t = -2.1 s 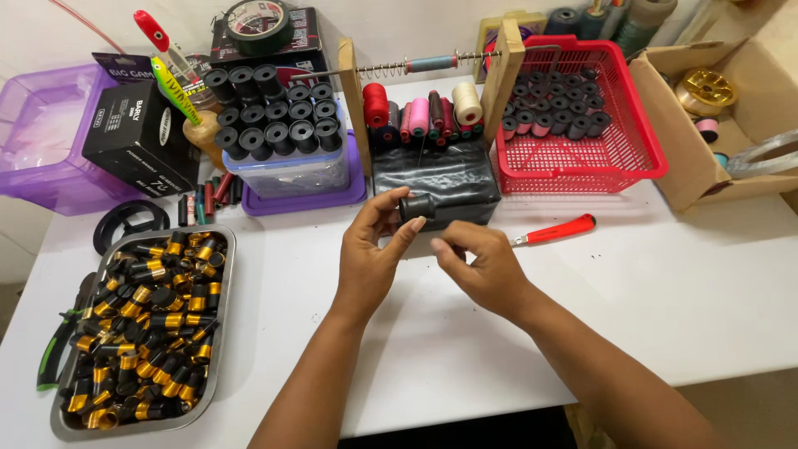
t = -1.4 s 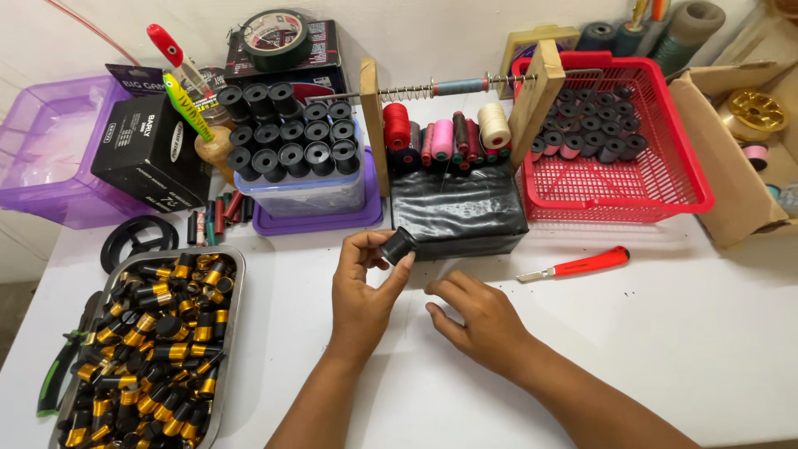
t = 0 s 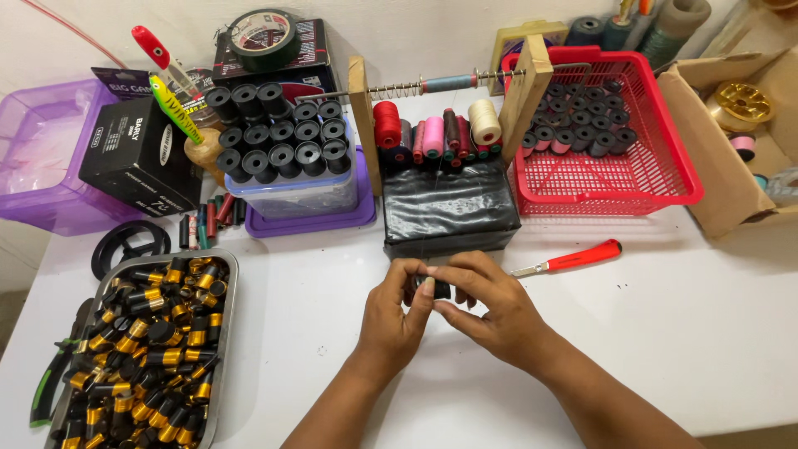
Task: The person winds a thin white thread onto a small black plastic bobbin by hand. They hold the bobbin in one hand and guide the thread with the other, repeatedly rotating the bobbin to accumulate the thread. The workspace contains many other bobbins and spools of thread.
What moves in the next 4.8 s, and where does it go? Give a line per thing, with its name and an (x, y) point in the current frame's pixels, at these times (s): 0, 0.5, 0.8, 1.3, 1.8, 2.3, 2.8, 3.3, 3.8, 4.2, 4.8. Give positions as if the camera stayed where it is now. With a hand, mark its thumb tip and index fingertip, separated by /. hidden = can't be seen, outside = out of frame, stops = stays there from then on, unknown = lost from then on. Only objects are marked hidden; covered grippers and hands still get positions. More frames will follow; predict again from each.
small black plastic bobbin: (433, 288) (437, 294) (437, 297) (434, 301) (436, 305) (438, 305) (437, 305) (467, 271) (492, 244) (485, 247) (469, 254)
thin white thread: (426, 243) (426, 251) (425, 252) (422, 257) (420, 258) (424, 256) (424, 256) (438, 220) (435, 235) (435, 238) (425, 239)
left hand: (429, 283)/(430, 279) (431, 284)/(431, 293) (431, 282)/(433, 298) (429, 286)/(424, 306) (429, 289)/(421, 311) (427, 285)/(426, 312) (425, 283)/(427, 311) (416, 274)/(423, 265) (434, 296)/(418, 279) (429, 288)/(427, 287) (417, 272)/(423, 270)
right hand: (436, 305)/(430, 272) (433, 310)/(426, 282) (432, 312)/(425, 285) (432, 313)/(428, 288) (433, 316)/(432, 291) (430, 319)/(429, 292) (431, 319)/(431, 291) (460, 289)/(471, 253) (485, 256)/(495, 230) (482, 259)/(486, 234) (472, 270)/(470, 240)

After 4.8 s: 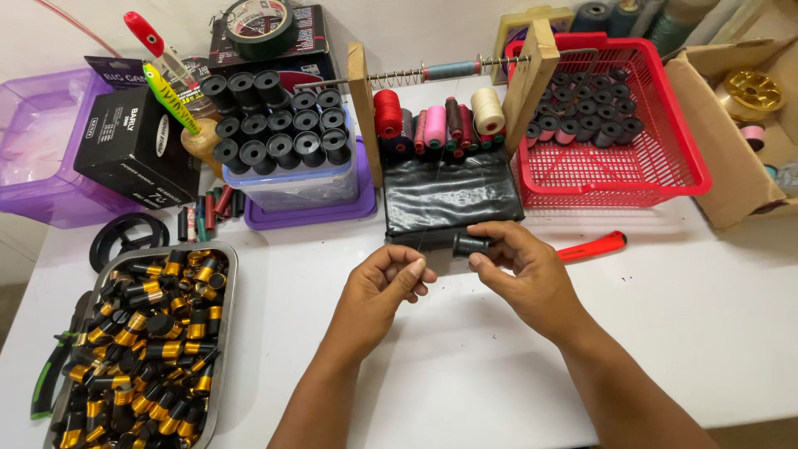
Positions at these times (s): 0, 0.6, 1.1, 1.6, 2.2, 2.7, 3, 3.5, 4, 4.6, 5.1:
small black plastic bobbin: (471, 246) (453, 265) (446, 279) (443, 285) (439, 284) (436, 284) (439, 277) (433, 288) (438, 299) (473, 278) (480, 248)
thin white thread: (426, 231) (434, 230) (441, 232) (440, 234) (439, 232) (441, 229) (440, 229) (440, 228) (437, 228) (450, 221) (452, 214)
left hand: (419, 264)/(424, 262) (413, 263)/(433, 256) (432, 280)/(432, 268) (435, 276)/(433, 266) (427, 271)/(431, 254) (424, 269)/(426, 252) (426, 269)/(428, 256) (411, 263)/(431, 249) (401, 264)/(408, 235) (436, 290)/(459, 276) (469, 300)/(471, 295)
right hand: (475, 262)/(473, 231) (458, 283)/(450, 250) (442, 295)/(437, 272) (437, 298)/(434, 279) (437, 300)/(433, 270) (439, 301)/(432, 278) (447, 298)/(424, 287) (438, 301)/(430, 288) (442, 319)/(440, 301) (480, 303)/(482, 270) (485, 259)/(483, 240)

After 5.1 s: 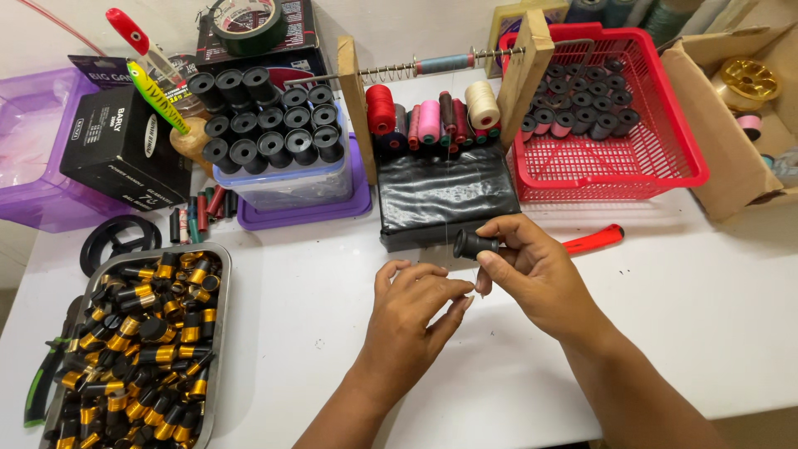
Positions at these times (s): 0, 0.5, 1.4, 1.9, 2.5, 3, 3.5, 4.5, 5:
small black plastic bobbin: (476, 246) (467, 244) (435, 285) (432, 296) (431, 301) (431, 303) (426, 308) (440, 310) (467, 296)
thin white thread: (448, 212) (433, 212) (413, 218) (407, 217) (406, 220) (407, 221) (409, 221) (423, 220) (448, 224)
left hand: (466, 298)/(468, 293) (434, 281)/(440, 284) (413, 285)/(412, 294) (406, 279)/(404, 290) (408, 275)/(406, 289) (409, 274)/(407, 286) (408, 269)/(408, 283) (402, 285)/(431, 261) (443, 298)/(453, 264)
right hand: (482, 257)/(479, 238) (478, 256)/(469, 233) (446, 296)/(434, 275) (439, 315)/(428, 290) (443, 319)/(426, 292) (441, 318)/(426, 304) (435, 324)/(422, 305) (445, 331)/(442, 307) (472, 320)/(473, 291)

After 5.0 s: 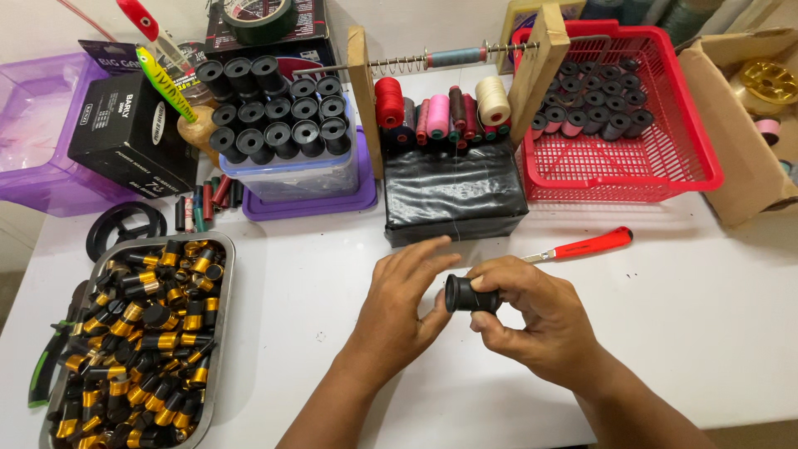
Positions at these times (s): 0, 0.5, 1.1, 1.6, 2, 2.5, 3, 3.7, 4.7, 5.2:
small black plastic bobbin: (471, 294) (492, 320) (494, 244) (466, 259) (471, 249) (461, 258) (438, 297) (436, 309) (435, 316) (477, 277)
thin white thread: (454, 221) (467, 218) (447, 215) (445, 222) (448, 219) (438, 220) (420, 220) (426, 216) (430, 220) (442, 217)
left hand: (446, 295)/(458, 261) (466, 265)/(471, 248) (468, 301)/(470, 299) (473, 309)/(465, 313) (480, 314)/(472, 322) (464, 307)/(461, 307) (428, 277)/(428, 280) (427, 273)/(427, 279) (430, 275)/(427, 293) (452, 293)/(467, 270)
right hand: (476, 319)/(477, 289) (498, 345)/(505, 313) (498, 264)/(500, 236) (472, 276)/(469, 252) (476, 262)/(472, 241) (467, 270)/(460, 251) (440, 310)/(431, 290) (446, 328)/(437, 306) (443, 333)/(433, 316) (486, 300)/(487, 267)

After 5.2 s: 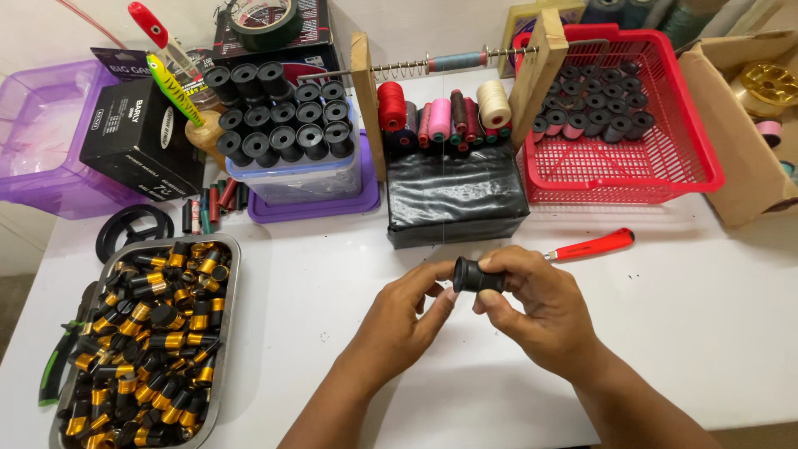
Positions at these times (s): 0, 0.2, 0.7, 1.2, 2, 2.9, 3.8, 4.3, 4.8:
small black plastic bobbin: (478, 277) (485, 258) (459, 261) (441, 292) (472, 331) (466, 262) (443, 317) (456, 305) (464, 283)
thin white thread: (443, 218) (444, 213) (425, 213) (422, 205) (433, 214) (451, 219) (426, 215) (441, 212) (459, 211)
left hand: (453, 293)/(468, 270) (467, 301)/(474, 282) (450, 284)/(448, 285) (435, 271)/(425, 273) (443, 280)/(447, 243) (463, 294)/(461, 289) (429, 272)/(435, 269) (431, 278)/(454, 262) (438, 306)/(468, 297)
right hand: (486, 300)/(487, 267) (488, 277)/(492, 250) (463, 272)/(459, 253) (445, 304)/(435, 283) (491, 350)/(478, 320) (473, 270)/(465, 252) (457, 332)/(443, 303) (466, 326)/(458, 277) (475, 302)/(474, 273)

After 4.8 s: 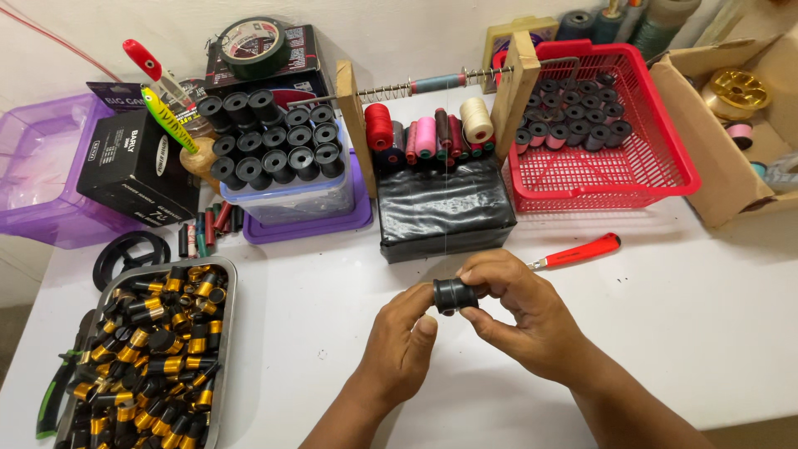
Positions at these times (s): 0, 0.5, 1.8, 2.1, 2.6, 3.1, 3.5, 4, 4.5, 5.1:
small black plastic bobbin: (455, 294) (449, 288) (440, 282) (462, 299) (471, 370) (557, 276) (540, 226) (475, 265) (444, 320) (496, 383)
thin white thread: (446, 224) (448, 213) (416, 230) (433, 244) (412, 257) (422, 241) (436, 235) (418, 239) (393, 239) (399, 261)
left hand: (429, 317)/(460, 308) (452, 305)/(470, 300) (440, 305)/(432, 273) (469, 320)/(444, 285) (414, 274)/(405, 254) (438, 289)/(432, 268) (455, 304)/(451, 292) (427, 303)/(429, 295) (397, 280)/(402, 278) (401, 286)/(410, 255)
right hand: (467, 312)/(464, 284) (452, 315)/(450, 264) (472, 300)/(458, 245) (468, 305)/(451, 283) (477, 386)/(479, 359) (583, 278)/(574, 261) (562, 215)/(559, 219) (478, 253)/(484, 257) (448, 318)/(446, 309) (516, 392)/(494, 365)

